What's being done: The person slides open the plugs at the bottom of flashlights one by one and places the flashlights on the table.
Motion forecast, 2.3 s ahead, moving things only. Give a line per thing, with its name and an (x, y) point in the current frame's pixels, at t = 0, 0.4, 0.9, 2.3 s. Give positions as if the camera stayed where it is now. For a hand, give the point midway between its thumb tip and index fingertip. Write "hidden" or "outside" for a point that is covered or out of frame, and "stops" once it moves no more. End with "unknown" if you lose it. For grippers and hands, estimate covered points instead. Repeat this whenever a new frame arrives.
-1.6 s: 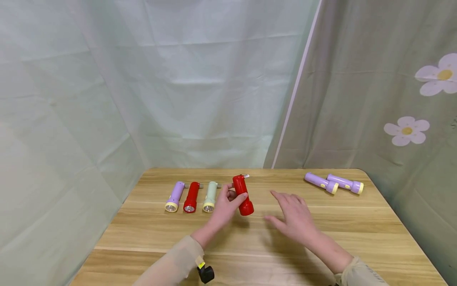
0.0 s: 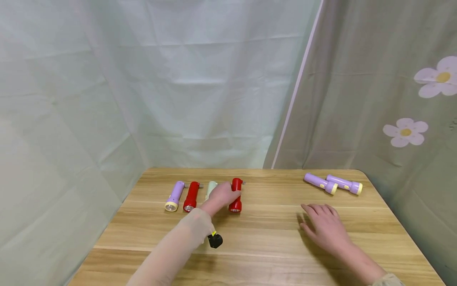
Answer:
left hand: (229, 195) (228, 195) (228, 195) (228, 181)
right hand: (295, 215) (293, 216) (293, 216) (305, 209)

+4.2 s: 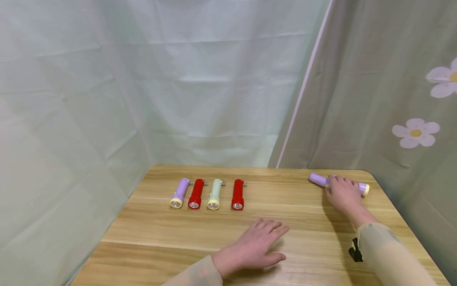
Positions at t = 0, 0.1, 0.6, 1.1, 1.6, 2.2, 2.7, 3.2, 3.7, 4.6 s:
purple flashlight with yellow rim: (323, 182) (323, 182) (323, 182) (323, 189) (325, 196) (325, 195) (324, 196) (323, 197) (316, 191) (294, 194)
right hand: (321, 183) (321, 183) (322, 185) (321, 192) (322, 199) (321, 202) (320, 203) (320, 205) (309, 195) (287, 197)

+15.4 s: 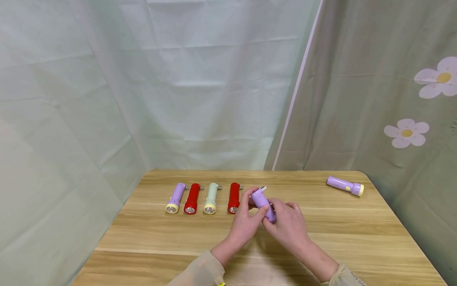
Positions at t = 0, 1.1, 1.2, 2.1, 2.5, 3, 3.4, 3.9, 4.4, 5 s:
purple flashlight with yellow rim: (264, 205) (269, 198) (269, 197) (267, 196) stops
left hand: (256, 198) (252, 195) (250, 194) (237, 221) (237, 232) (238, 236) (238, 236) (239, 237) (240, 236) (242, 231)
right hand: (259, 210) (262, 203) (262, 202) (259, 198) (257, 201) (254, 200) (253, 198) (255, 196) (256, 193) (268, 193)

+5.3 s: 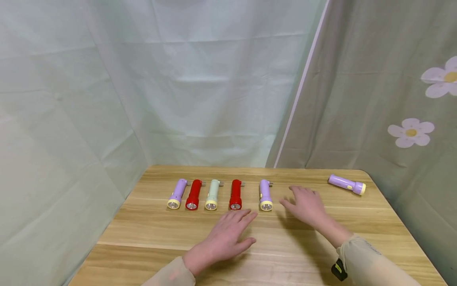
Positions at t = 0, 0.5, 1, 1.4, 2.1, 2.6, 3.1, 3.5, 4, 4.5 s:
purple flashlight with yellow rim: (347, 184) (347, 184) (347, 184) (347, 184) (345, 183) (344, 183) (338, 189) (328, 196) (322, 201) (322, 201)
left hand: (249, 226) (267, 231) (282, 234) (295, 235) (303, 237) (303, 237) (302, 240) (297, 243) (295, 244) unknown
right hand: (278, 194) (301, 196) (327, 193) (336, 191) (336, 184) (335, 185) (332, 190) (322, 198) (316, 200) (317, 206)

